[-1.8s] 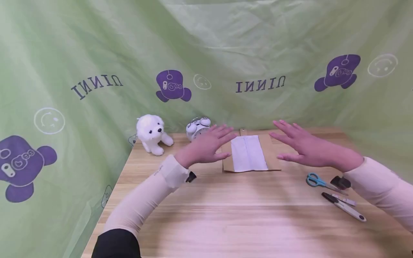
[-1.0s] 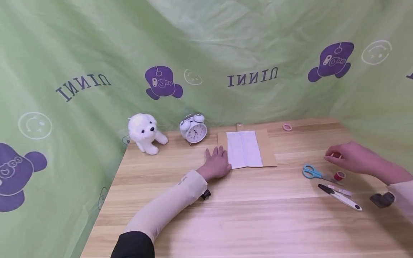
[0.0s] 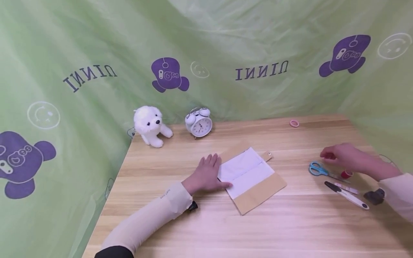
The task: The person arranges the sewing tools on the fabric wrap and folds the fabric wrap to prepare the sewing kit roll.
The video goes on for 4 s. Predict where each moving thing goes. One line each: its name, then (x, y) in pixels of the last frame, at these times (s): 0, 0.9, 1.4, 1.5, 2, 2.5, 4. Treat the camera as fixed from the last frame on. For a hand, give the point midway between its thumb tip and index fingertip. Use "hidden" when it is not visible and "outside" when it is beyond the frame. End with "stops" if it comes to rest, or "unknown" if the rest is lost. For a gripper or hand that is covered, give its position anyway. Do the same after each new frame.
tan fabric wrap with white lining: (247, 174) (239, 180) (236, 182) stops
blue-handled scissors: (323, 172) (322, 172) (317, 150) (315, 142) (261, 101) (222, 124) (215, 163)
left hand: (225, 170) (216, 179) unknown
right hand: (324, 161) (313, 167) (314, 147) (312, 136) (266, 93) (221, 114) (214, 156)

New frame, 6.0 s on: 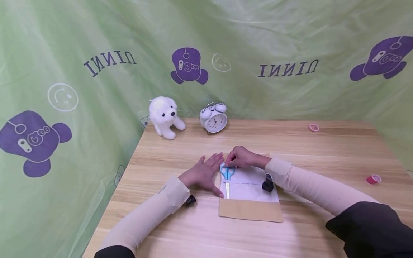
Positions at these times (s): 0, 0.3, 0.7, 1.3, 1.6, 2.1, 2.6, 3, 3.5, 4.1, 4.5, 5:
red thread spool: (374, 179) (374, 179) (374, 179) (374, 179) (374, 179) (374, 179) (374, 179) (374, 179) (374, 180) (364, 126) (297, 112) (241, 158)
right hand: (227, 167) (227, 169) (227, 168) (224, 169) (223, 170) (224, 170) (233, 155) (335, 132) (379, 172) (365, 129) (298, 112) (240, 159)

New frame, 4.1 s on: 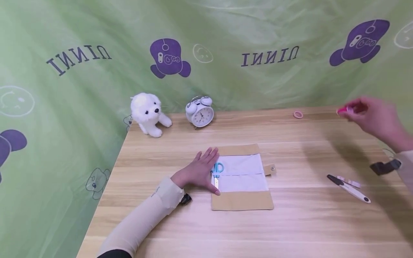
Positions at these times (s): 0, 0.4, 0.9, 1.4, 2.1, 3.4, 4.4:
red thread spool: (344, 110) (282, 101) (230, 150) (226, 167) (225, 170) stops
right hand: (345, 113) (283, 101) (229, 151) (226, 170) stops

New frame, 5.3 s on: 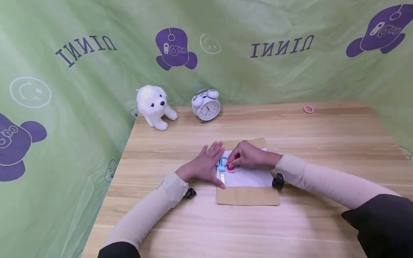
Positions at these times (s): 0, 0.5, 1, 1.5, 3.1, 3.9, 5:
small pale pink needle case: hidden hidden hidden hidden hidden (361, 178) (317, 119)
right hand: (229, 168) (232, 164) (231, 165) (231, 165) (239, 150) (357, 164) (315, 116)

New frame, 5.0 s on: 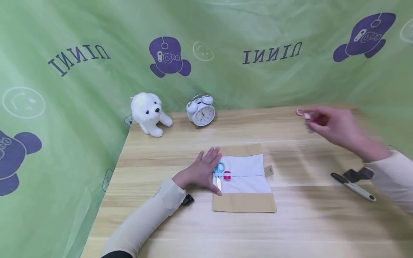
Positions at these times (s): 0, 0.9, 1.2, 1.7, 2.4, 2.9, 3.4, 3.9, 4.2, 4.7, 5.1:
small pale pink needle case: (308, 123) (235, 164) (236, 165) (237, 168) (237, 177) stops
white thread snips with black cap: (354, 187) (354, 187) (354, 187) (354, 187) (354, 187) (354, 187) (354, 187) (354, 188) (359, 181) (338, 161) (278, 137)
right hand: (307, 120) (234, 161) (236, 163) (236, 166) (235, 171) (241, 163) (330, 158) (341, 179) (348, 171) (331, 147) (278, 126)

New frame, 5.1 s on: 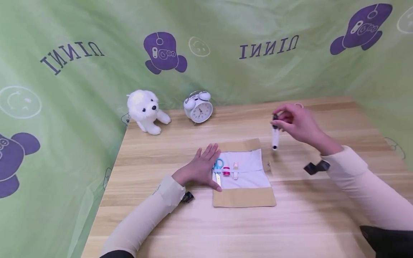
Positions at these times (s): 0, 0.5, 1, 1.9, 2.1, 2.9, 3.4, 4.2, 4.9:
white thread snips with black cap: (276, 132) (242, 149) (243, 150) (244, 154) (243, 155) (243, 163) (244, 172) (244, 171) (243, 176)
right hand: (276, 121) (239, 137) (242, 140) (244, 143) (243, 145) (243, 152) (242, 157) (242, 155) (243, 161)

